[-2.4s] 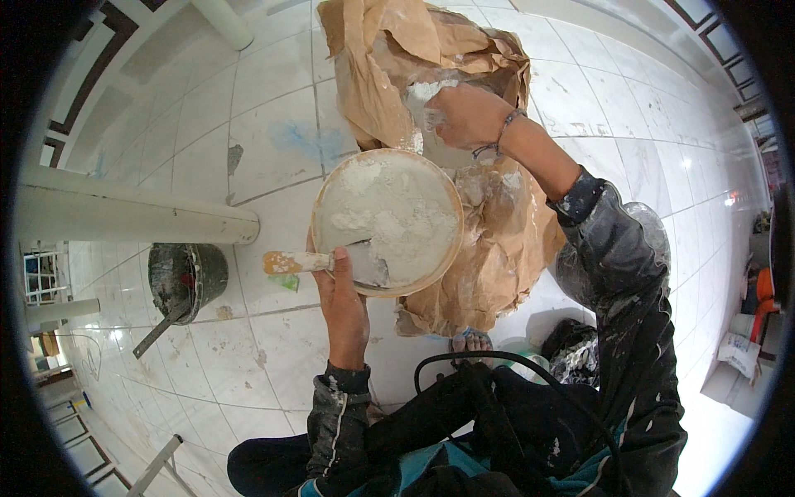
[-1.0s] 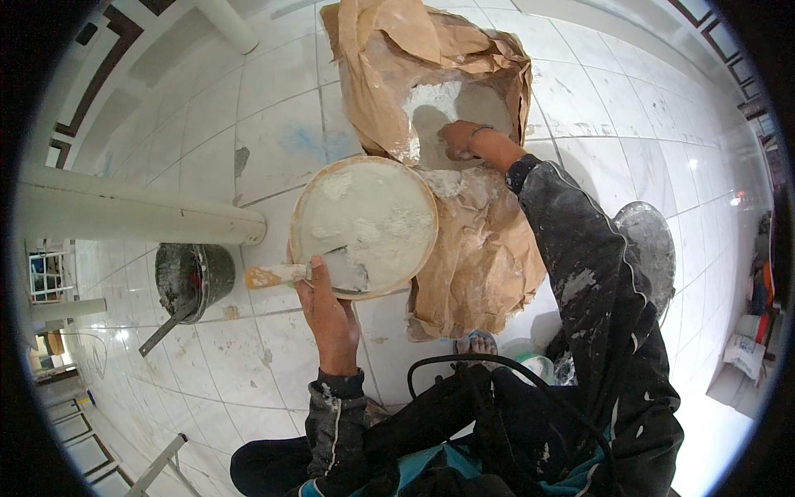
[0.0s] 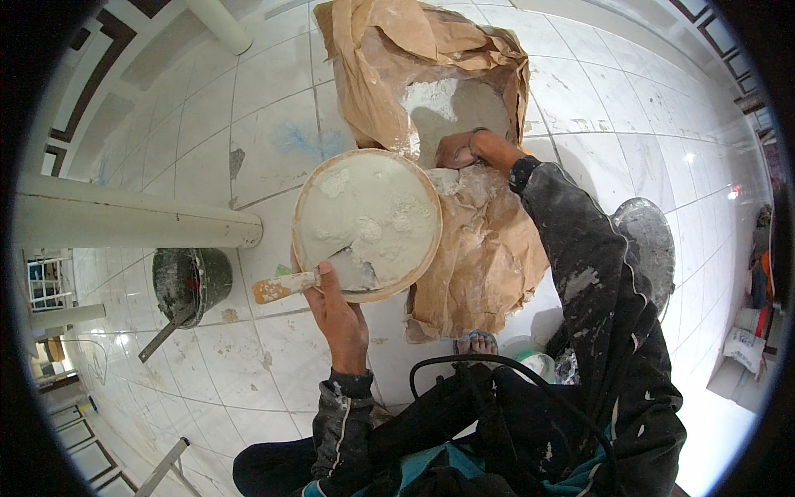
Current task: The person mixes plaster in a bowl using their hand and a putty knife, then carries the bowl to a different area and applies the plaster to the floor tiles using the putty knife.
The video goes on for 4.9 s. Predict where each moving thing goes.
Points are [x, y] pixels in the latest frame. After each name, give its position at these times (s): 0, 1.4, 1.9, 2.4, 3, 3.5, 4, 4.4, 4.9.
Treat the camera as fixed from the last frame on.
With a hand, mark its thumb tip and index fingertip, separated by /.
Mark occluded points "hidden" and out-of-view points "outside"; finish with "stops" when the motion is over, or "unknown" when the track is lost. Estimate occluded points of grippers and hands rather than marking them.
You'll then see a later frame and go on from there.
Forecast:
round plaster bowl: [368, 225] [369, 225] [371, 224] [363, 226] [369, 226] [363, 225] [353, 206] [362, 213] [390, 204]
wooden-handled putty knife: [311, 280] [314, 277] [317, 276] [318, 277] [318, 281] [303, 274] [282, 265] [279, 259] [273, 244]
left hand: [324, 267]/[306, 252] [328, 265]/[313, 251] [332, 264]/[307, 246] [331, 265]/[310, 249] [333, 267]/[305, 248] [313, 267]/[313, 250] [336, 272]/[300, 247] [290, 252]/[304, 227] [302, 245]/[321, 220]
right hand: [443, 161]/[440, 157] [454, 142]/[443, 135] [443, 139]/[462, 140] [389, 226]/[389, 209] [420, 164]/[406, 147] [447, 135]/[441, 124] [445, 147]/[440, 140] [429, 142]/[424, 135] [453, 145]/[444, 126]

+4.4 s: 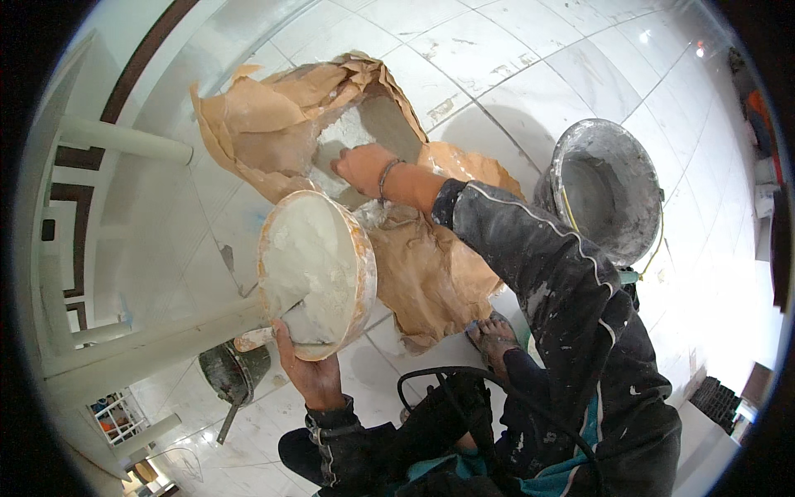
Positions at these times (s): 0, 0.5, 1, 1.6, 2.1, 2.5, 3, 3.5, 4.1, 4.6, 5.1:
round plaster bowl: [316, 273] [318, 267] hidden hidden hidden hidden hidden hidden hidden outside outside
wooden-handled putty knife: [270, 334] [246, 336] hidden hidden hidden hidden hidden hidden hidden hidden hidden
right hand: [355, 177]/[350, 172] [364, 178]/[349, 166] [608, 349]/[603, 335] [675, 475]/[674, 461] [720, 302]/[710, 294] [665, 424]/[649, 391] [565, 404]/[565, 367] [282, 475]/[299, 455] [222, 485]/[227, 471] [188, 475]/[191, 469] [158, 474]/[160, 472]

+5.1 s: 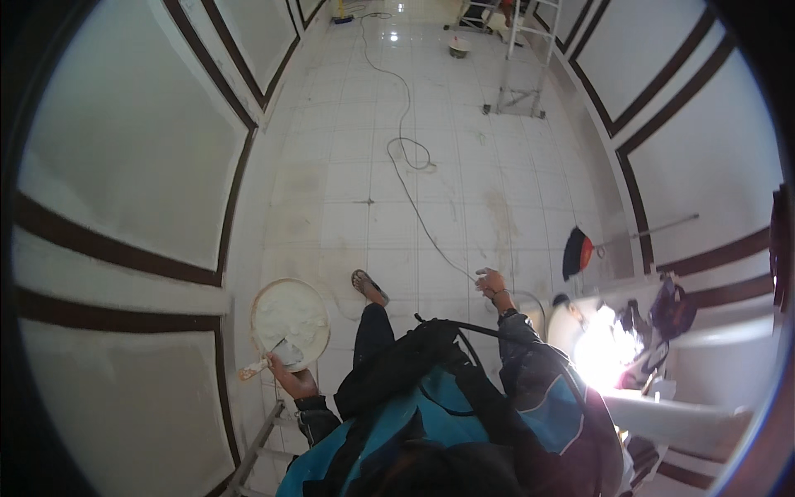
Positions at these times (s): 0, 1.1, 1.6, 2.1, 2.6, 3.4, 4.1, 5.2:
round plaster bowl: [289, 324] [298, 63] [323, 11] outside outside outside outside outside
wooden-handled putty knife: [268, 362] [277, 70] [304, 12] outside outside outside outside outside
left hand: [270, 357]/[268, 345] [282, 67]/[281, 69] [305, 9]/[308, 13] outside outside outside outside outside
right hand: [477, 281]/[475, 276] [431, 77]/[432, 76] [413, 88]/[414, 93] [428, 47]/[430, 50] [428, 1]/[428, 1] outside outside outside

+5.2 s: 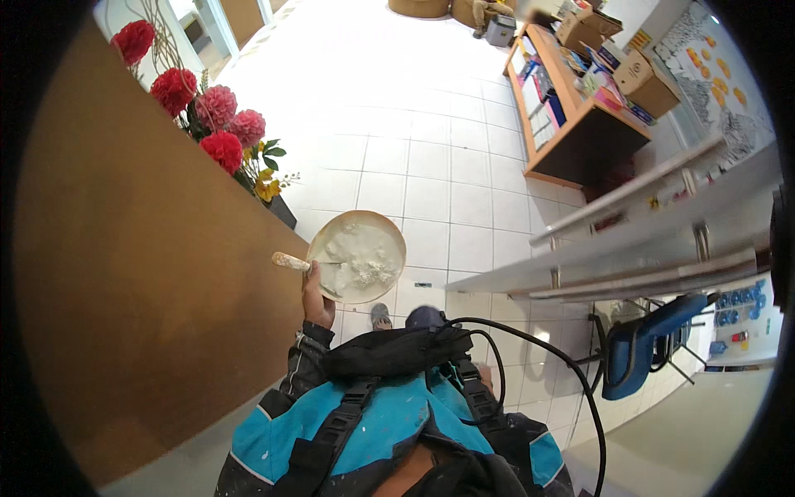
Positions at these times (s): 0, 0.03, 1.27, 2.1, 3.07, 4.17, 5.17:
round plaster bowl: [356, 256] [349, 246] [321, 42] outside outside outside outside
wooden-handled putty knife: [308, 266] [301, 255] [299, 51] outside outside outside outside
left hand: [318, 265]/[325, 255] [314, 254]/[321, 245] [302, 46]/[299, 52] outside/[301, 1] outside outside outside
right hand: [480, 353]/[478, 350] [478, 348]/[476, 345] [465, 134]/[460, 140] [402, 4]/[400, 4] outside outside outside

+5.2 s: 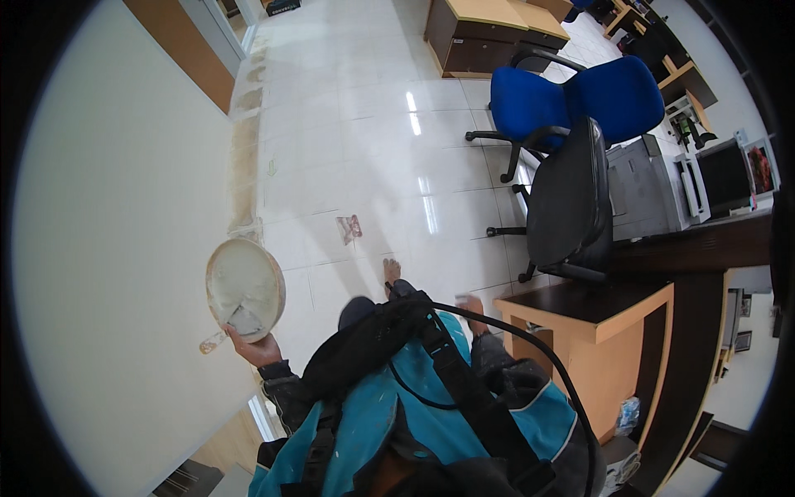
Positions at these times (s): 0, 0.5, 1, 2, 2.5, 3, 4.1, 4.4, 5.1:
round plaster bowl: [245, 290] [256, 191] [258, 88] [273, 113] [295, 187] [293, 196] [287, 192] stops
wooden-handled putty knife: [227, 331] [231, 230] [239, 116] [271, 140] [300, 212] [298, 222] [289, 214] stops
wide red scraper: [349, 227] [349, 227] [349, 227] [349, 227] [349, 227] [349, 227] [349, 227] [298, 282] [278, 285]
left hand: [227, 327]/[227, 309] [229, 235]/[233, 231] [233, 128]/[238, 133] [273, 163]/[276, 175] [302, 227]/[304, 231] [303, 230]/[305, 231] [309, 278]/[322, 290] [293, 260]/[298, 289] [275, 286]/[276, 292]
right hand: [461, 304]/[455, 297] [446, 196]/[436, 191] [419, 111]/[411, 110] [364, 90]/[358, 96] [289, 114]/[284, 119] [300, 131]/[297, 136] [305, 150]/[303, 155] [314, 140]/[311, 145] [307, 155]/[301, 160]

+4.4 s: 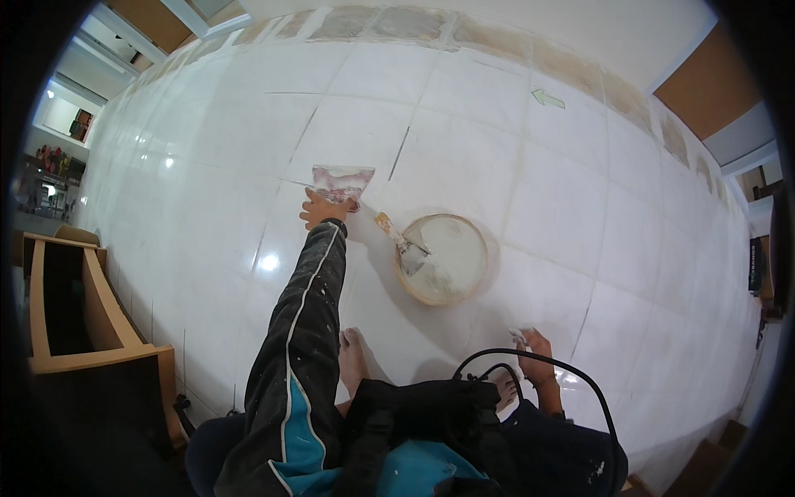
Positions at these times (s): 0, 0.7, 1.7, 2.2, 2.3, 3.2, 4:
wooden-handled putty knife: [400, 240] [400, 240] [463, 263] [519, 295] [519, 300] [501, 291] [502, 263]
wide red scraper: [342, 186] [323, 160] [385, 205] [408, 265] [415, 272] [416, 234] [415, 243]
left hand: [353, 201]/[305, 192] [303, 162]/[299, 158] [373, 216]/[385, 210] [408, 281]/[423, 274] [414, 288]/[431, 282] [415, 254]/[427, 243] [420, 258]/[434, 250]
right hand: [521, 341]/[516, 331] [502, 319]/[500, 303] [468, 277]/[467, 251] [524, 321]/[527, 305] [521, 327]/[525, 314] [505, 307]/[505, 303] [507, 279]/[506, 275]

